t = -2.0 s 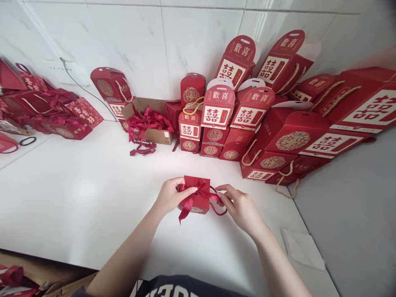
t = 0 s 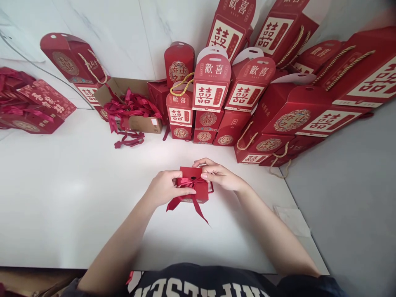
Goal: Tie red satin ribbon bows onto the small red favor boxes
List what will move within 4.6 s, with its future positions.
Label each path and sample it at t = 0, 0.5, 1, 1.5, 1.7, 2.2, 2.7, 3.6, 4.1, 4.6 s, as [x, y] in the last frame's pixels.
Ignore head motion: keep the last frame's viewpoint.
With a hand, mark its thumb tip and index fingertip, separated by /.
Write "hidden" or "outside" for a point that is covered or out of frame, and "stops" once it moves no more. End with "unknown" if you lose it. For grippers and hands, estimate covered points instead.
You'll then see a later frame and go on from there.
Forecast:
left hand: [194, 192]/[183, 189] [194, 190]/[187, 186] [186, 172]/[180, 188] [187, 173]/[176, 186] [186, 173]/[176, 187] [186, 174]/[178, 187] [187, 172]/[177, 186] [196, 187]/[192, 184] [196, 191]/[187, 188] [195, 193]/[189, 185]
right hand: [203, 176]/[208, 184] [204, 174]/[207, 183] [200, 191]/[207, 191] [211, 180]/[212, 183] [212, 177]/[213, 176] [216, 179]/[219, 178] [190, 207]/[186, 199] [214, 181]/[208, 181] [201, 180]/[203, 182] [205, 184]/[210, 190]

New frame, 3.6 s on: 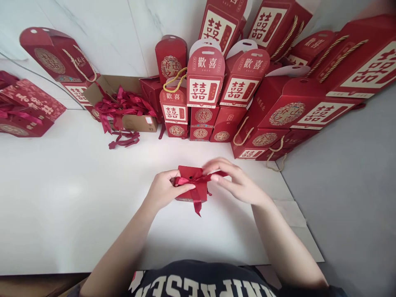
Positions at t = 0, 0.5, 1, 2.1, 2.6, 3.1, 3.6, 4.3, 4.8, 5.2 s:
small red favor box with satin bow: [192, 184] [191, 186] [190, 186] [192, 190] [193, 191] [102, 168] outside stops
small red favor box with rounded flaps: [285, 105] [285, 105] [285, 105] [285, 105] [285, 105] [285, 105] [285, 105] [229, 151] [198, 177] [196, 177]
left hand: [194, 186]/[189, 182] [194, 189]/[185, 186] [193, 191]/[187, 183] [182, 180]/[172, 187] [184, 206]/[187, 164] unknown
right hand: [211, 179]/[205, 178] [198, 178]/[200, 180] [202, 181]/[208, 187] [219, 173]/[218, 178] [220, 190]/[216, 173] [226, 180]/[222, 169] [237, 166]/[236, 156] unknown

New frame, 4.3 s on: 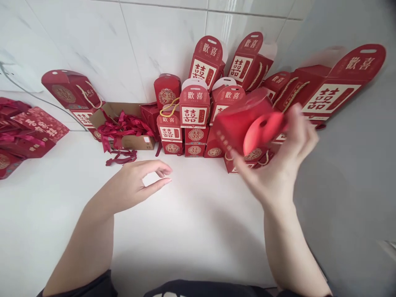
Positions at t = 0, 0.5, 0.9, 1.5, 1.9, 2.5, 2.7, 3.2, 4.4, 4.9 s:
small red favor box with rounded flaps: [220, 167] [193, 193] [192, 194] [193, 194] [193, 192] [192, 194] [190, 193] [190, 193] [187, 190] [187, 190]
red satin ribbon: hidden hidden hidden hidden hidden hidden hidden hidden [186, 180] [213, 171]
left hand: [167, 180]/[169, 174] [187, 202]/[198, 186] [174, 188]/[192, 189] [173, 199]/[193, 194] [178, 216]/[194, 190] [158, 179]/[163, 175] [127, 155]/[128, 155] [126, 147]/[126, 139] [186, 189]/[186, 180] [174, 206]/[174, 207]

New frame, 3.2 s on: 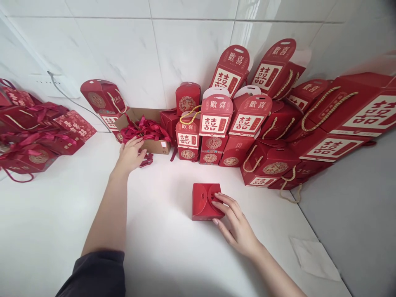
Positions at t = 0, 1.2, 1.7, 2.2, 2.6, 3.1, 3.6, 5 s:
red satin ribbon: hidden [206, 190] [237, 184] [232, 201] [211, 194] [224, 194] [227, 206] [226, 209]
left hand: [146, 150]/[146, 141] [207, 200]/[205, 189] [194, 218]/[193, 218] [178, 205]/[173, 208] [215, 201]/[213, 200] [197, 217]/[204, 188] [198, 203]/[204, 195] [207, 196]/[211, 198]
right hand: [218, 220]/[213, 203] [216, 176]/[218, 167] [283, 161]/[302, 146] unknown

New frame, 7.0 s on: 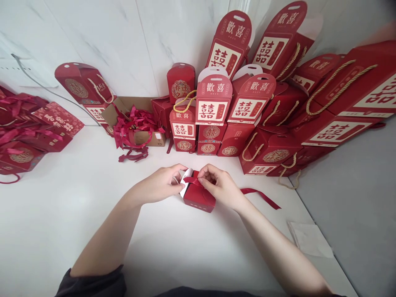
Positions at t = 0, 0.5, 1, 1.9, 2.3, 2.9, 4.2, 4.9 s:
small red favor box with rounded flaps: [199, 192] [200, 192] [200, 192] [201, 191] [200, 190] [199, 192] [203, 196] [201, 204]
red satin ribbon: [247, 191] [247, 190] [246, 191] [186, 179] [207, 187] [211, 189] [203, 191] [213, 192]
left hand: [185, 186]/[191, 175] [186, 186]/[191, 179] [191, 180]/[190, 182] [135, 158]/[132, 162] [198, 187]/[191, 174] [191, 197]/[180, 195] [178, 196]/[170, 201] [156, 184]/[169, 180]
right hand: [202, 178]/[199, 180] [198, 181]/[190, 182] [195, 182]/[189, 181] [228, 178]/[225, 180] [215, 190]/[219, 184] [212, 188]/[220, 189] [225, 190]/[233, 195] [275, 154]/[277, 156]

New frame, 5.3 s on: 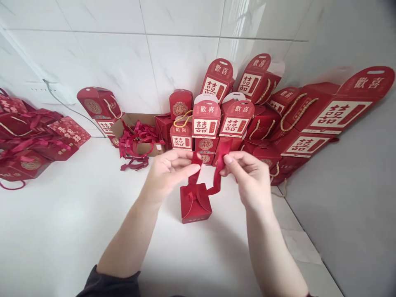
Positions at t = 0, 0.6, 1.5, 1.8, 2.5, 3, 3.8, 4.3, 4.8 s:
small red favor box with rounded flaps: [196, 203] [196, 203] [199, 208] [200, 207] [201, 208] [202, 210] [203, 207] stops
red satin ribbon: [209, 186] [199, 179] [208, 170] [205, 171] [206, 171] [209, 166] [203, 185] [206, 188] [217, 191]
left hand: [199, 165]/[197, 154] [203, 164]/[201, 165] [196, 209]/[209, 188] [198, 206]/[207, 197] [200, 208]/[212, 197] [204, 205]/[208, 202] [207, 204]/[210, 202] [208, 205]/[208, 206] [208, 198]/[210, 202]
right hand: [228, 156]/[225, 158] [205, 166]/[207, 168] [222, 140]/[228, 147] [212, 144]/[220, 152] [211, 144]/[220, 151] [218, 138]/[227, 145] [213, 166]/[212, 171] [212, 190]/[208, 187] [227, 181]/[226, 188]

